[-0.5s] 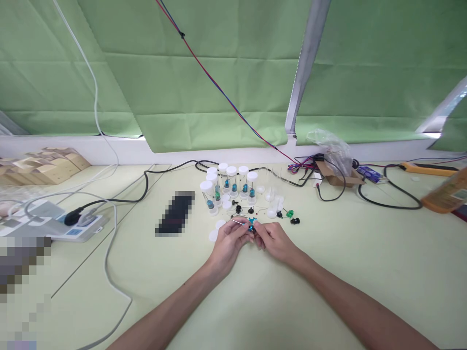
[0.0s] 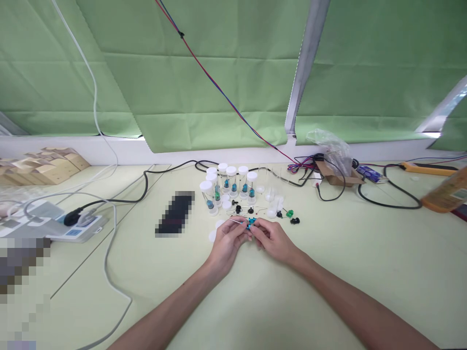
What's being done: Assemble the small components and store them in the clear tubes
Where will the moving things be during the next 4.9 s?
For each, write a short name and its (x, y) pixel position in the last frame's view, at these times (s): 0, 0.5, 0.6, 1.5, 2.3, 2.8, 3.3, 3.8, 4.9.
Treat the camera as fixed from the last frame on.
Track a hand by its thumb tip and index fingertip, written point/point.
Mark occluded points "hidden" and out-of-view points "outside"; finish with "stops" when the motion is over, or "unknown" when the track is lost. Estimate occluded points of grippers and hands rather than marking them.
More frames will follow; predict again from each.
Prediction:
right hand: (252, 227)/(255, 238) (256, 222)/(258, 244) (255, 223)/(256, 240) (254, 223)/(257, 243) (254, 224)/(259, 247) (250, 229)/(254, 242) (252, 225)/(257, 247) stops

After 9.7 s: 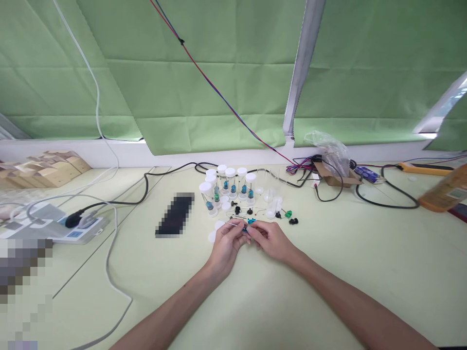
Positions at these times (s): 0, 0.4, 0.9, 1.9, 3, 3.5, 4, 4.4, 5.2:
right hand: (248, 228)/(249, 240) (252, 226)/(254, 248) stops

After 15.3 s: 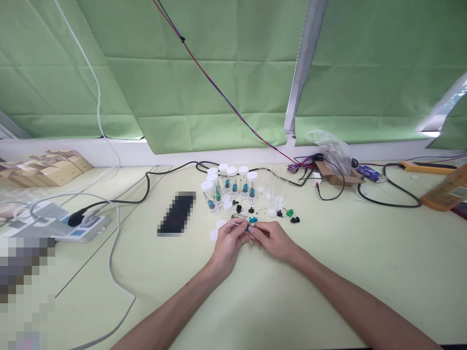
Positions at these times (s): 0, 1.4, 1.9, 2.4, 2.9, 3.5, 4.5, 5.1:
right hand: (251, 228)/(255, 244) (253, 225)/(257, 243) (251, 230)/(256, 241) (252, 226)/(256, 241) (252, 230)/(251, 233) (251, 230)/(252, 227) (253, 230)/(255, 235) (258, 219)/(256, 223)

